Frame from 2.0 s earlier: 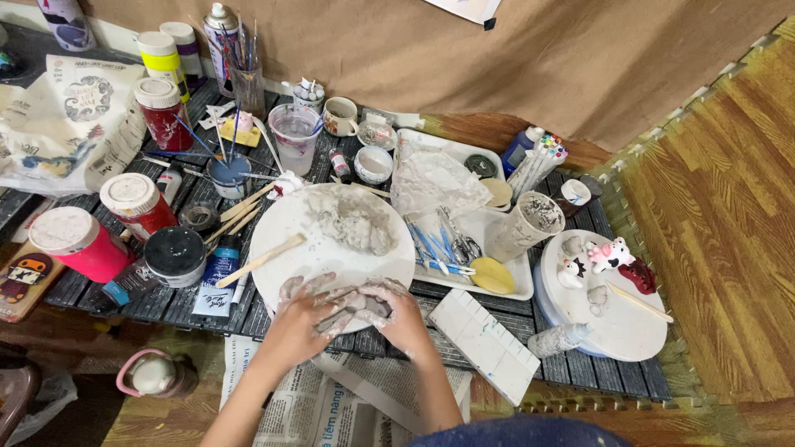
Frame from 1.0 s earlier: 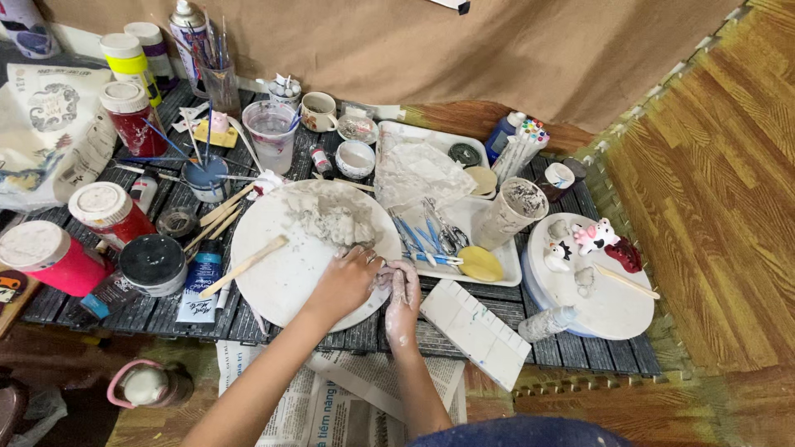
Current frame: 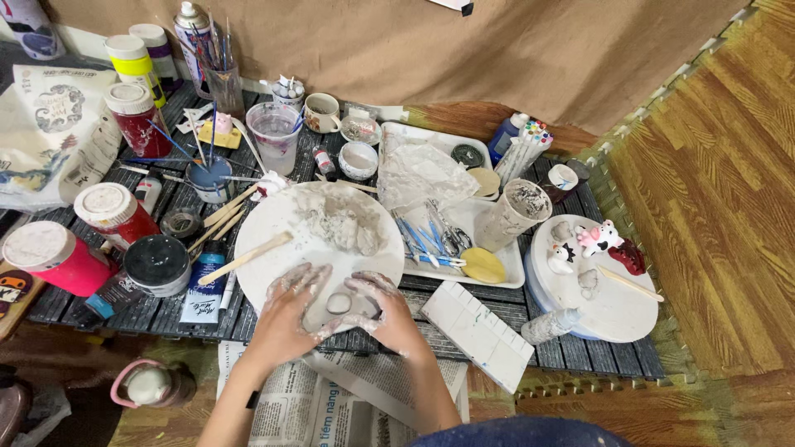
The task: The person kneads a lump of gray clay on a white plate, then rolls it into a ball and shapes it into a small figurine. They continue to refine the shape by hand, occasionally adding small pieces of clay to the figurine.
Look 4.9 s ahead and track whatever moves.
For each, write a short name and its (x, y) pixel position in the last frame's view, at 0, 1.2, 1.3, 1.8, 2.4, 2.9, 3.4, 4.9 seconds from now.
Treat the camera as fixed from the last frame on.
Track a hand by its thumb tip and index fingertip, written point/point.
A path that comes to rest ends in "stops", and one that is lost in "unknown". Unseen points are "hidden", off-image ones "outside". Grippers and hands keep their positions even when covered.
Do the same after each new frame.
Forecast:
small gray clay figurine: (340, 305) (338, 305) (338, 305) (336, 314) (341, 325) (341, 336) (334, 333) (338, 317)
left hand: (336, 322)/(335, 271) (322, 322)/(330, 289) (333, 317)/(335, 291) (330, 330)/(326, 298) (350, 353)/(332, 310) (344, 359)/(330, 309) (344, 353)/(318, 300) (341, 334)/(311, 300)
right hand: (346, 320)/(347, 285) (348, 315)/(348, 291) (349, 313)/(349, 290) (354, 318)/(350, 297) (357, 324)/(353, 308) (356, 330)/(355, 304) (343, 343)/(342, 317) (326, 333)/(340, 297)

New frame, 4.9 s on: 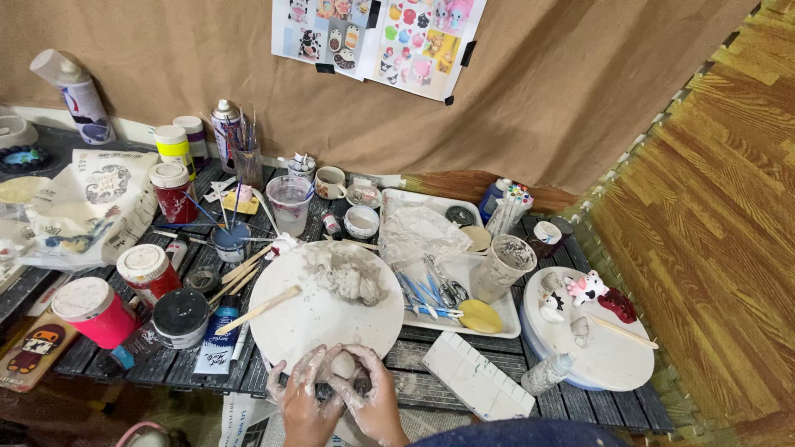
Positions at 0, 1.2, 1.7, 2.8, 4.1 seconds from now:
small gray clay figurine: (343, 369) (327, 357) (325, 356) (364, 352) (321, 357)
left hand: (346, 387)/(319, 352) (315, 390)/(320, 333) (323, 379)/(315, 354) (331, 315)/(327, 284) (318, 375)/(315, 344)
right hand: (332, 385)/(345, 349) (356, 361)/(353, 346) (343, 366)/(337, 337) (368, 344)/(360, 332) (333, 371)/(334, 344)

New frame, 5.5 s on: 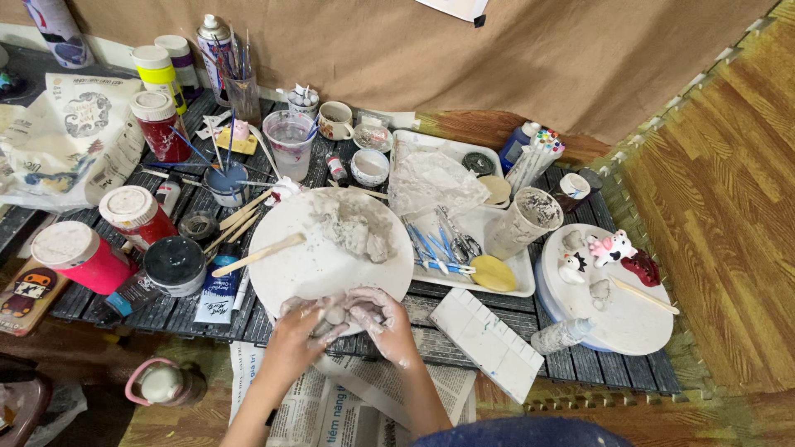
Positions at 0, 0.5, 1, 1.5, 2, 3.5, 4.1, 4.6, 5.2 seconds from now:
small gray clay figurine: (335, 317) (336, 300) (347, 302) (349, 302) (347, 302) (343, 303) (354, 306) (357, 309) (356, 301)
left hand: (345, 330)/(337, 292) (336, 322)/(330, 275) (320, 337)/(323, 286) (348, 327)/(335, 272) (353, 332)/(332, 280) (348, 320)/(341, 278) (348, 318)/(351, 290) (353, 331)/(344, 287) (339, 325)/(343, 288)
right hand: (353, 310)/(350, 294) (365, 297)/(360, 285) (351, 313)/(355, 286) (342, 317)/(357, 279) (365, 314)/(360, 278) (376, 294)/(365, 282) (366, 311)/(363, 295) (365, 318)/(364, 293) (363, 313)/(364, 285)

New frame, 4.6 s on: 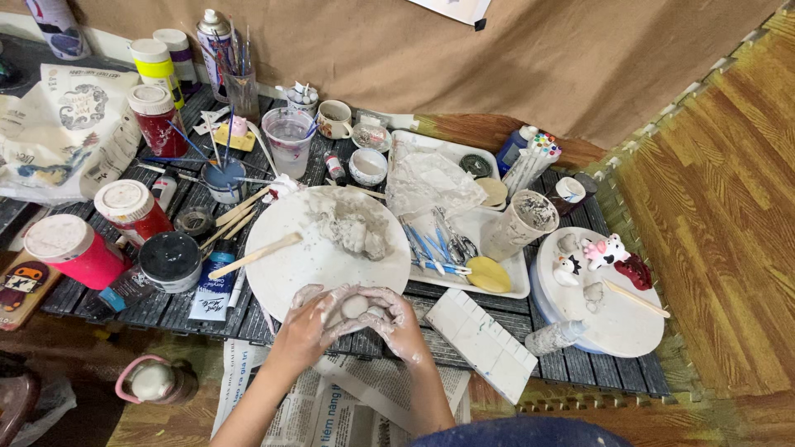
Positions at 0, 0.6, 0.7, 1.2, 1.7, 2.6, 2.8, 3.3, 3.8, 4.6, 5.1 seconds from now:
small gray clay figurine: (354, 308) (353, 300) (352, 296) (343, 289) (335, 288) (324, 293) (325, 290) (324, 295) (327, 297) stops
left hand: (350, 329)/(342, 285) (336, 324)/(341, 287) (339, 319)/(339, 281) (345, 305)/(337, 284) (326, 311)/(323, 266) (322, 318)/(311, 275) (322, 314)/(311, 282) (325, 322)/(315, 284) (327, 325)/(314, 283) (326, 327)/(320, 295) (330, 327)/(320, 289)
right hand: (362, 317)/(361, 292) (360, 312)/(362, 284) (361, 309)/(361, 282) (358, 298)/(360, 271) (336, 297)/(343, 262) (332, 307)/(332, 276) (332, 305)/(334, 269) (332, 308)/(334, 279) (331, 310)/(334, 276) (335, 313)/(334, 286) (337, 318)/(334, 284)

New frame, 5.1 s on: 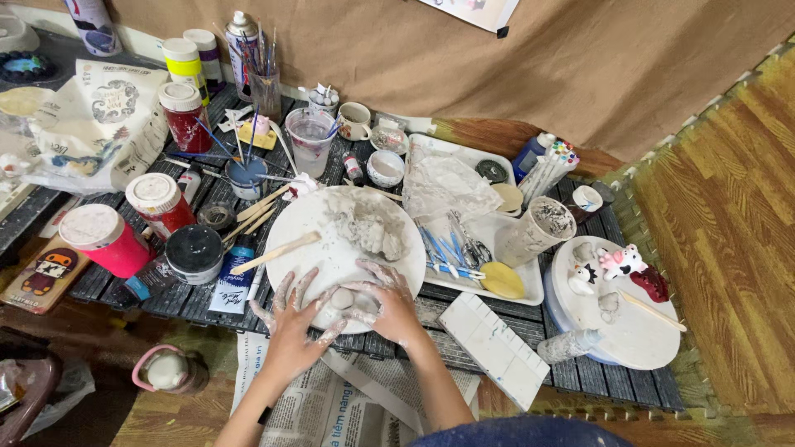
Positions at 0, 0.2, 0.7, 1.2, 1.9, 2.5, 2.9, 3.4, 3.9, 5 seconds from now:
small gray clay figurine: (343, 300) (343, 301) (342, 304) (342, 305) (344, 305) (372, 272) (371, 273) (340, 303) (340, 306) (340, 312)
left hand: (343, 326)/(334, 287) (343, 325)/(338, 293) (335, 319)/(334, 295) (335, 323)/(334, 290) (341, 328)/(334, 290) (360, 272)/(352, 240) (360, 272)/(352, 239) (331, 326)/(334, 293) (339, 330)/(327, 301) (328, 332)/(333, 302)
right hand: (349, 317)/(347, 284) (351, 315)/(347, 286) (357, 312)/(350, 289) (355, 314)/(351, 290) (354, 320)/(349, 289) (388, 271)/(380, 260) (383, 276)/(375, 263) (351, 312)/(348, 288) (348, 321)/(345, 289) (348, 324)/(341, 296)

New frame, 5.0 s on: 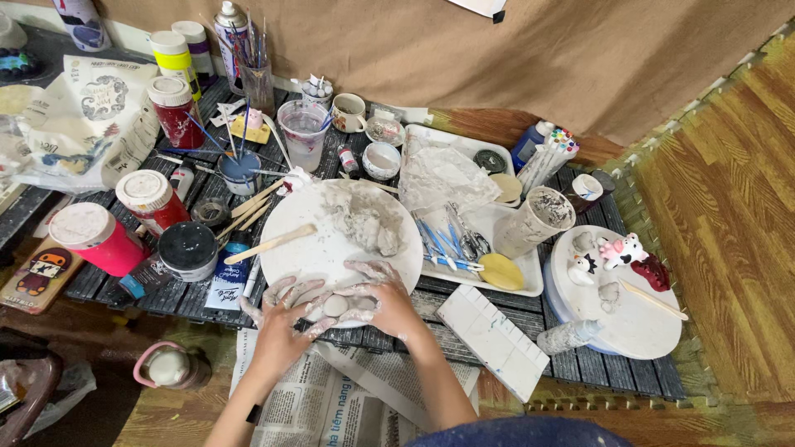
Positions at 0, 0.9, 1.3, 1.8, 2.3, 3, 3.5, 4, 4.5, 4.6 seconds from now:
small gray clay figurine: (335, 307) (338, 294) (342, 300) (346, 296) (347, 299) (352, 299) (344, 300) (344, 296) (356, 294) (355, 293)
left hand: (324, 327)/(328, 297) (333, 314)/(327, 280) (334, 319)/(330, 288) (339, 316)/(330, 284) (339, 320)/(335, 289) (345, 320)/(343, 286) (352, 314)/(345, 282) (352, 312)/(347, 285) (362, 322)/(354, 285) (361, 323)/(352, 284)
right hand: (345, 319)/(337, 291) (351, 306)/(351, 279) (351, 313)/(347, 283) (353, 305)/(352, 278) (357, 308)/(355, 279) (362, 298)/(357, 277) (368, 292)/(357, 279) (364, 297)/(356, 283) (371, 285)/(360, 273) (371, 287)/(360, 275)

